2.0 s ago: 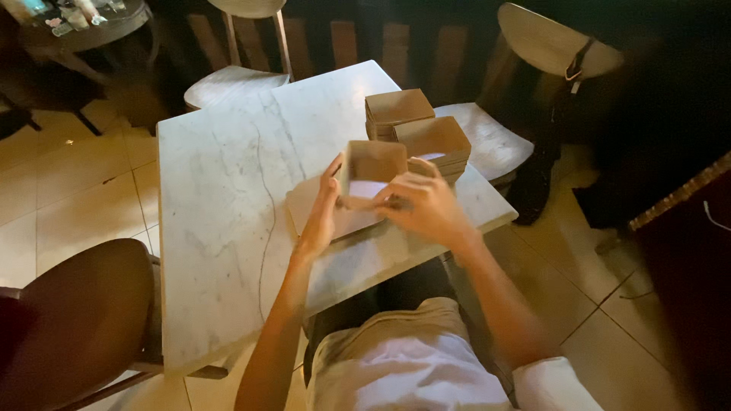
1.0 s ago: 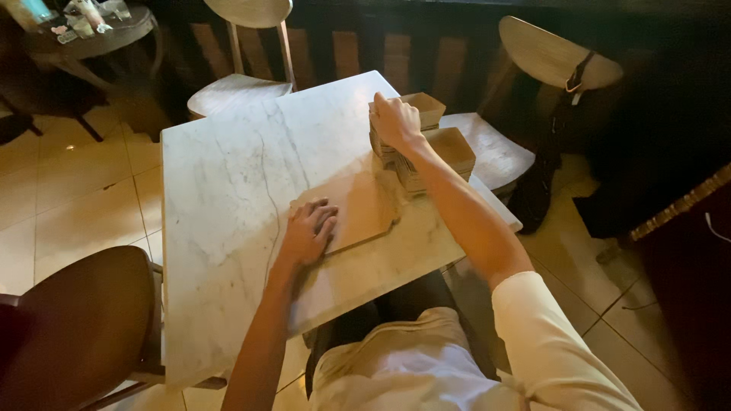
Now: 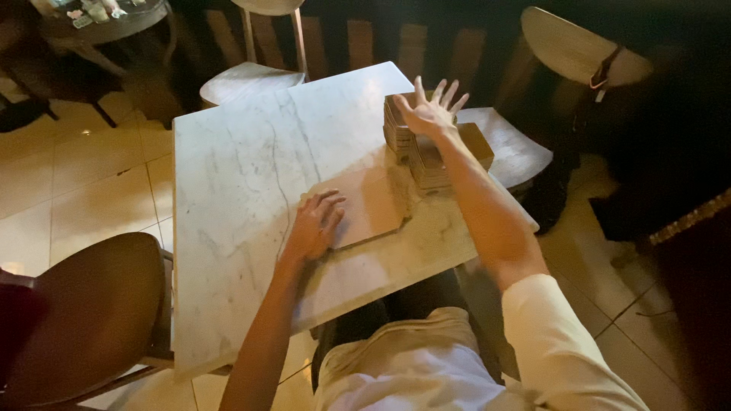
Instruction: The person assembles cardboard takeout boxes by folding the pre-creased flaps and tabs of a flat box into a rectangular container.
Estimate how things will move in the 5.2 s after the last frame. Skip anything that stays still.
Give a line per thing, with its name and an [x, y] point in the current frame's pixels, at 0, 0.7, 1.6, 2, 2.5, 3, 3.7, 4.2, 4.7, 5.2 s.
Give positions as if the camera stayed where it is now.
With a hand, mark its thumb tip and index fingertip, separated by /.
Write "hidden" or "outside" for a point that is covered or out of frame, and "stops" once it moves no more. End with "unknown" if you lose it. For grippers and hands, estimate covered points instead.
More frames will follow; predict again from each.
left hand: [343, 206]/[347, 197] [343, 258]/[347, 233] [337, 228]/[338, 219] [339, 231]/[334, 220] [337, 231]/[338, 220] [339, 239]/[336, 206] [324, 246]/[331, 235] [332, 239]/[327, 227] [337, 241]/[338, 231] [338, 239]/[339, 232]
right hand: [395, 94]/[419, 78] [380, 248]/[377, 234] [370, 208]/[376, 204] [345, 246]/[342, 224] [389, 229]/[387, 215] [387, 228]/[395, 223] [376, 253]/[373, 237] [370, 214]/[373, 215] [350, 230]/[357, 223] [387, 231]/[377, 220]

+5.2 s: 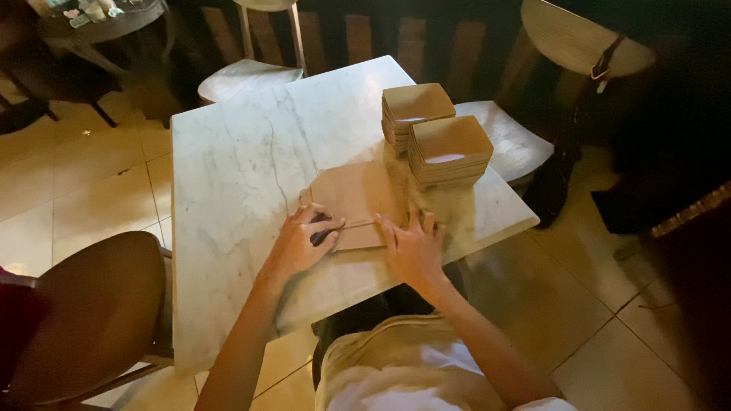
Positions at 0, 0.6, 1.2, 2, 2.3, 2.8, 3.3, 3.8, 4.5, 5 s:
left hand: [336, 235]/[338, 227] [335, 250]/[324, 232] [320, 217]/[312, 218] [317, 230]/[319, 211] [317, 233]/[317, 216] [366, 228]/[369, 205] [370, 227]/[375, 213] [369, 227]/[372, 214] [371, 235]/[373, 204] [352, 256]/[347, 246]
right hand: [385, 226]/[375, 215] [351, 202]/[356, 207] [347, 244]/[342, 237] [346, 246]/[334, 235] [370, 222]/[347, 199] [387, 229]/[386, 216] [385, 194]/[389, 194] [389, 220]/[378, 209] [392, 219]/[396, 212] [362, 264]/[373, 242]

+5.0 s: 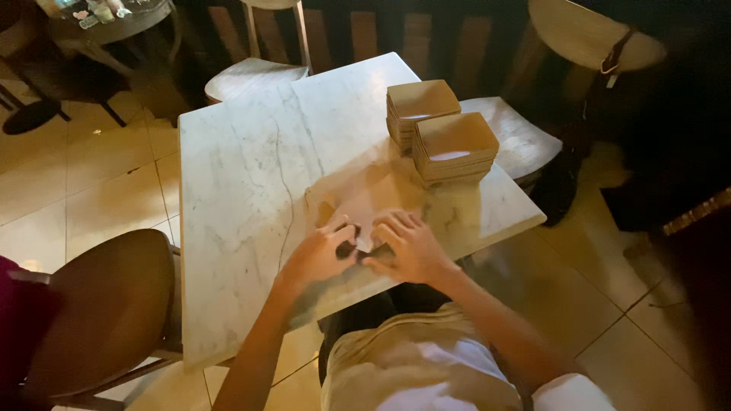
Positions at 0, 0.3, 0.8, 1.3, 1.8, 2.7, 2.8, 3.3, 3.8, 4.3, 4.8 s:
foldable cardboard box with logo: [365, 205] [361, 206] [357, 200] [361, 197] [365, 201] [361, 197] [361, 197] [355, 195] [348, 191] stops
left hand: [355, 254]/[350, 244] [344, 251]/[340, 238] [349, 216]/[337, 201] [345, 224]/[341, 212] [347, 223]/[344, 212] [335, 229]/[340, 231] [332, 228]/[335, 231] [321, 228]/[326, 230] [330, 227]/[334, 223] [333, 232]/[336, 227] [341, 237]/[334, 211]
right hand: [364, 262]/[376, 240] [379, 237]/[380, 232] [372, 212]/[372, 203] [345, 241]/[348, 219] [405, 223]/[398, 215] [352, 253]/[356, 231] [360, 249]/[361, 227] [369, 233]/[368, 227] [365, 208]/[369, 200] [357, 228]/[354, 222] [369, 210]/[380, 205]

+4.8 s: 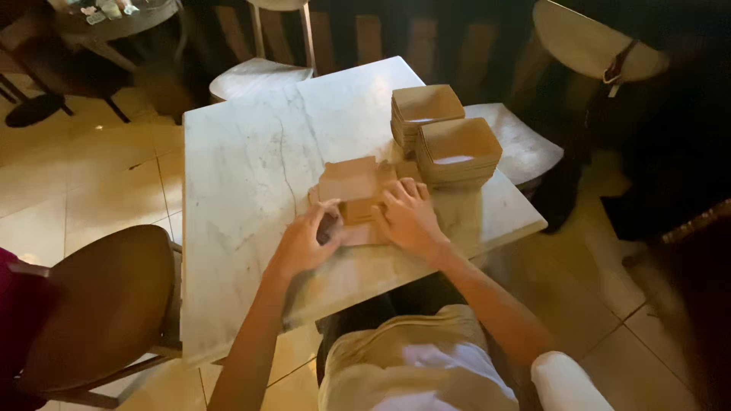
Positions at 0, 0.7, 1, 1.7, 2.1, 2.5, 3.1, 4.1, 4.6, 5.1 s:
left hand: [344, 236]/[338, 211] [335, 217]/[329, 222] [331, 208]/[322, 210] [324, 225]/[329, 206] [322, 227]/[327, 205] [371, 215]/[373, 195] [377, 224]/[370, 198] [379, 224]/[378, 210] [383, 231]/[375, 196] [363, 199]/[361, 200]
right hand: [373, 210]/[383, 206] [362, 241]/[363, 235] [356, 250]/[346, 232] [348, 244]/[339, 233] [356, 233]/[352, 233] [394, 223]/[393, 198] [394, 200]/[397, 199] [397, 210]/[392, 209] [399, 205]/[394, 200] [396, 203]/[392, 200]

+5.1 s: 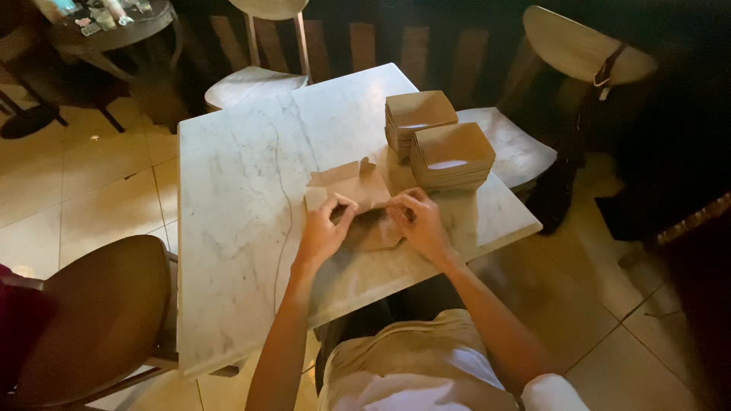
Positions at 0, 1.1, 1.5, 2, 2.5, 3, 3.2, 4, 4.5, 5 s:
foldable cardboard box with logo: [355, 194] [368, 193] [369, 193] [370, 195] [373, 202] [367, 197] [368, 199] [376, 194] [381, 204] [379, 212]
left hand: [357, 205]/[356, 207] [366, 178]/[368, 191] [367, 176]/[367, 193] [371, 185]/[367, 196] [315, 168]/[319, 180] [317, 176]/[333, 166] [376, 190]/[376, 186] [361, 184]/[363, 194] [376, 196]/[373, 199] [378, 208]/[384, 184]
right hand: [391, 208]/[387, 206] [374, 188]/[375, 178] [378, 187]/[378, 174] [372, 192]/[376, 155] [420, 198]/[425, 189] [400, 191]/[405, 177] [374, 210]/[377, 194] [393, 186]/[399, 188] [394, 197]/[397, 196] [392, 200]/[399, 207]

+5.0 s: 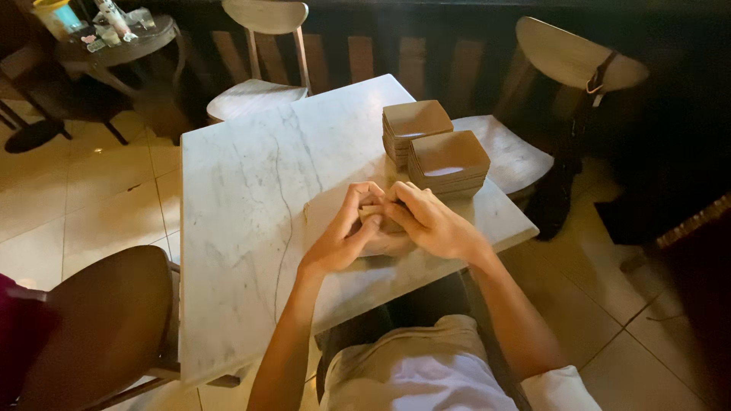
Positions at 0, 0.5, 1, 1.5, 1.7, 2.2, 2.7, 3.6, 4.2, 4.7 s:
foldable cardboard box with logo: [378, 219] [375, 220] [376, 217] [372, 215] [371, 213] [372, 211] [371, 208] [367, 210] [372, 207] [376, 198]
left hand: [377, 215]/[382, 192] [374, 220]/[378, 201] [372, 215]/[373, 187] [356, 204]/[343, 197] [355, 203]/[346, 198] [343, 189]/[340, 193] [355, 196]/[346, 198] [367, 219]/[343, 183] [364, 216]/[356, 190] [352, 192]/[354, 188]
right hand: [391, 207]/[397, 214] [383, 206]/[389, 213] [384, 204]/[389, 213] [387, 195]/[394, 196] [386, 194]/[394, 199] [382, 190]/[388, 191] [376, 192]/[379, 200] [375, 205]/[385, 209] [388, 204]/[392, 204] [407, 172]/[401, 155]

